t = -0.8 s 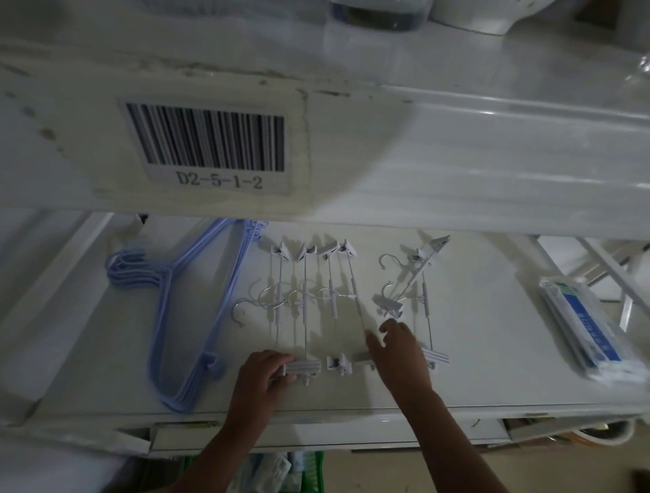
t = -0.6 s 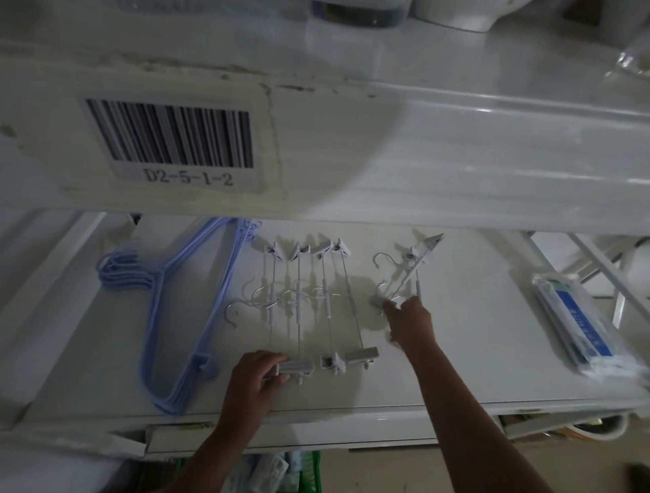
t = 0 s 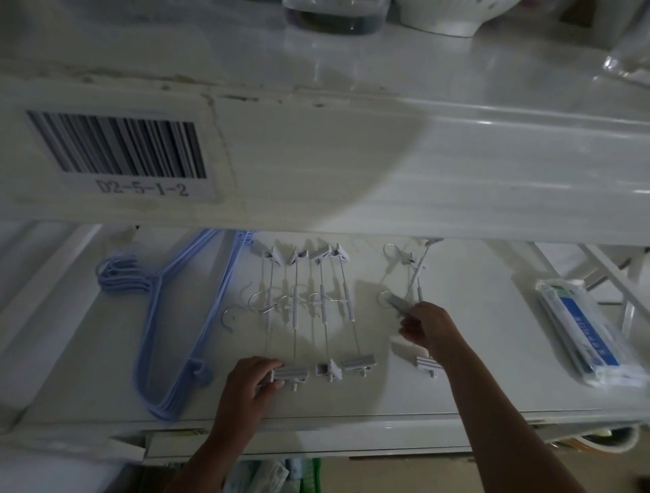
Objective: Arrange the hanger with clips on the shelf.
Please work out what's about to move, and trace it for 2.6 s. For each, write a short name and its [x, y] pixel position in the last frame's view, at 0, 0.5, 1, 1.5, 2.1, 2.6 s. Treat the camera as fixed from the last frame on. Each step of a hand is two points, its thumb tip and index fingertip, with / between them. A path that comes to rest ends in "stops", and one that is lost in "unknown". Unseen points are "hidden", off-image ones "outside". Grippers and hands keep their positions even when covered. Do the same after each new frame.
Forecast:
metal hanger with white clips: [414, 275] [377, 291] [378, 298] stops
metal hanger with white clips: [420, 297] [420, 297] [420, 297] [425, 308] [412, 298] [405, 299]
right hand: [397, 307]/[403, 317] [402, 346]/[401, 351] [407, 355]/[407, 366] [417, 368]/[442, 364] [416, 356]/[423, 367] [412, 350]/[425, 345]

